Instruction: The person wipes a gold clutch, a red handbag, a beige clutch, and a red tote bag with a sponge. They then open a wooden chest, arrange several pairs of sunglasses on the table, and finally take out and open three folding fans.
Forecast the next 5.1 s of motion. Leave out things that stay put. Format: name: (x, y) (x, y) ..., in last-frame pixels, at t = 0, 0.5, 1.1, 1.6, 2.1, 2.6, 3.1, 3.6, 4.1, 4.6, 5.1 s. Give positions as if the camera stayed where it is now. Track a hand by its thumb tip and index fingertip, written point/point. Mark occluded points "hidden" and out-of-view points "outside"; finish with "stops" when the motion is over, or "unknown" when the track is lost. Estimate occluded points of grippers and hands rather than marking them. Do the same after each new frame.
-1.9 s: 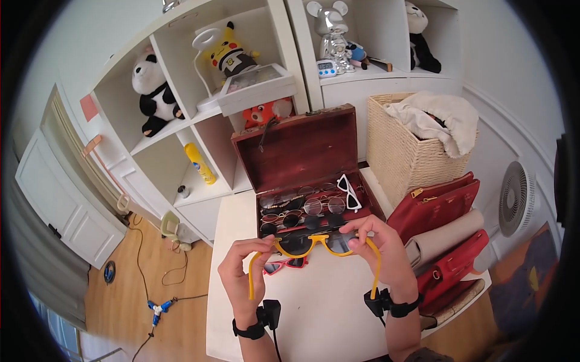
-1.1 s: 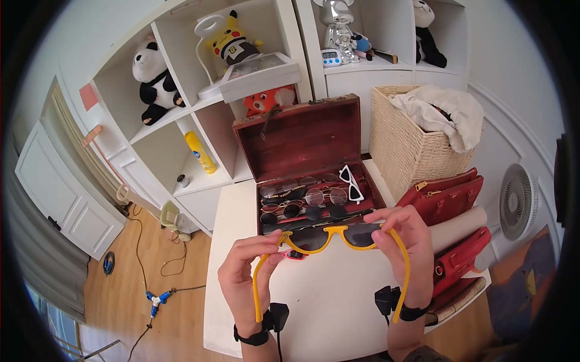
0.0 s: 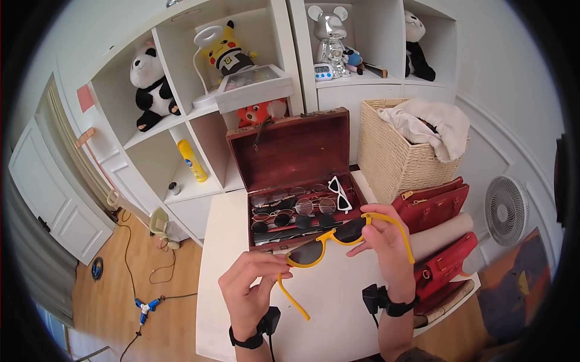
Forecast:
yellow sunglasses: (327, 242) (338, 239) (337, 250) (314, 246) (313, 259) (339, 253) (331, 249) (332, 247) (323, 252) stops
left hand: (288, 269)/(281, 267) (291, 271)/(288, 270) (318, 266)/(314, 255) (302, 258)/(298, 250) (310, 258)/(307, 250) (281, 267)/(276, 249) (287, 276)/(281, 260) (289, 272)/(284, 259) stops
right hand: (364, 229)/(362, 210) (397, 212)/(374, 205) (352, 235)/(352, 212) (318, 258)/(316, 233) (314, 274)/(312, 243) (355, 257)/(353, 245) (348, 253)/(344, 243) (350, 243)/(347, 241) (349, 237)/(352, 230) (339, 194)/(341, 195) (342, 196)/(346, 192)

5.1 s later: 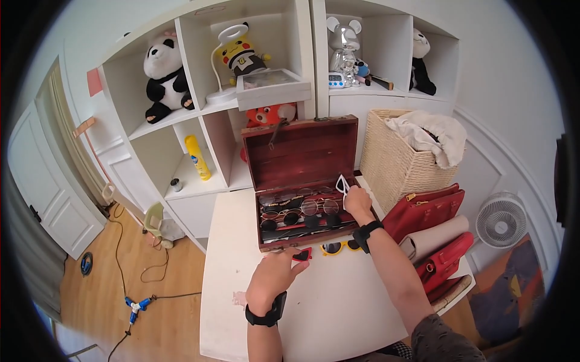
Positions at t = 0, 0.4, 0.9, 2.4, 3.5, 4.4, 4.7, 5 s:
white cat-eye sunglasses: (344, 189) (324, 218) (331, 235) (349, 227) (364, 242) (360, 242) (358, 233) (356, 234)
left hand: (307, 264)/(298, 255) (313, 241)/(314, 232) (306, 240)/(300, 239) (286, 250)/(290, 248) (325, 258)/(322, 241) (339, 262)/(335, 243) (331, 248)/(325, 235) (333, 246)/(324, 232)
right hand: (349, 198)/(353, 194) (325, 235)/(321, 234) (363, 221)/(342, 223) (361, 228)/(364, 218) (363, 221)/(372, 227) (339, 238)/(339, 236) (333, 253)/(337, 226) (336, 259)/(340, 239)

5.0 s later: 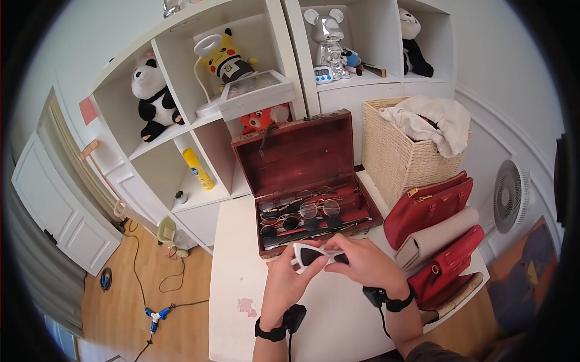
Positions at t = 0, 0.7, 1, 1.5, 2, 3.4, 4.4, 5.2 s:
white cat-eye sunglasses: (321, 256) (350, 277) (346, 276) (339, 278) (343, 272) stops
square metal-framed sunglasses: hidden hidden hidden hidden hidden (300, 253) (311, 276) (330, 258)
left hand: (322, 256)/(313, 242) (315, 261)/(296, 239) (315, 265)/(297, 243) (318, 270)/(305, 258) (322, 274)/(307, 272) (297, 264)/(298, 252) (299, 260)/(289, 256) (277, 280)/(265, 269)
right hand: (327, 268)/(331, 247) (363, 272)/(360, 263) (360, 272)/(358, 262) (356, 264)/(353, 261) (345, 225)/(345, 223) (300, 274)/(313, 247) (336, 262)/(337, 257) (360, 229)/(360, 226)

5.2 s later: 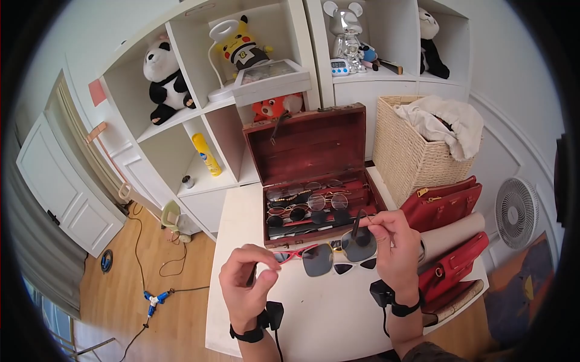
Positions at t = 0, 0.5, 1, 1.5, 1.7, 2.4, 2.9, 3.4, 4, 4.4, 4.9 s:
square metal-framed sunglasses: (338, 252) (338, 244) (325, 240) (336, 241) (338, 241) (339, 245) (337, 257) (317, 258) (299, 262) (300, 271) (302, 276)
left hand: (283, 271)/(272, 259) (298, 252)/(291, 244) (280, 249)/(274, 251) (287, 259)/(287, 257) (289, 259)/(293, 256) (290, 247)/(290, 245) (307, 261)/(311, 244) (312, 278)/(303, 249) (285, 261)/(281, 257) (289, 265)/(287, 264) (288, 279)/(279, 275)
right hand: (371, 224)/(372, 221) (386, 223)/(386, 218) (374, 227)/(374, 218) (373, 226)/(382, 213) (381, 221)/(388, 208) (354, 260)/(362, 200) (338, 281)/(330, 233) (313, 274)/(304, 238) (318, 264)/(316, 243) (312, 284)/(311, 257) (319, 270)/(315, 262)

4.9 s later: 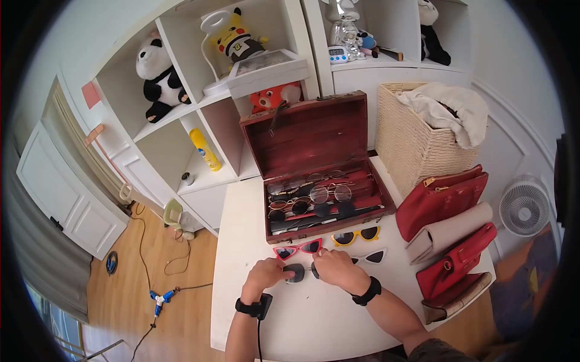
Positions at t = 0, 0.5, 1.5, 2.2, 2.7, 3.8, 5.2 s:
round metal-framed sunglasses: hidden hidden (306, 224) (302, 214) (292, 225) (309, 252) (312, 228)
left hand: (292, 276)/(282, 271) (295, 287)/(289, 270) (285, 243)/(281, 242) (276, 249)/(269, 240) (303, 240)/(300, 222) (288, 249)/(290, 239) (256, 250)/(261, 250)
right hand: (324, 266)/(319, 257) (326, 273)/(323, 256) (314, 227)/(317, 222) (322, 204)/(326, 204) (327, 217)/(316, 227) (314, 269)/(318, 242) (369, 217)/(366, 212)

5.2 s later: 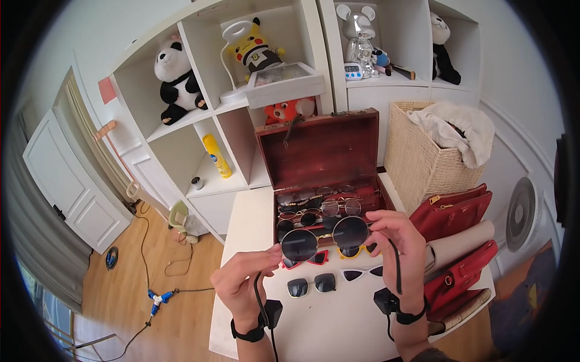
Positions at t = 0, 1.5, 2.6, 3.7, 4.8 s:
round metal-framed sunglasses: (324, 238) (337, 250) (304, 254) (361, 308) (368, 294)
left hand: (269, 256)/(275, 256) (322, 256)/(321, 248) (314, 252)/(308, 245) (347, 309)/(347, 309) (357, 308)/(345, 291)
right hand: (378, 230)/(375, 225) (366, 248)/(370, 226) (325, 271)/(331, 232) (381, 309)/(381, 300) (377, 265)/(378, 251)

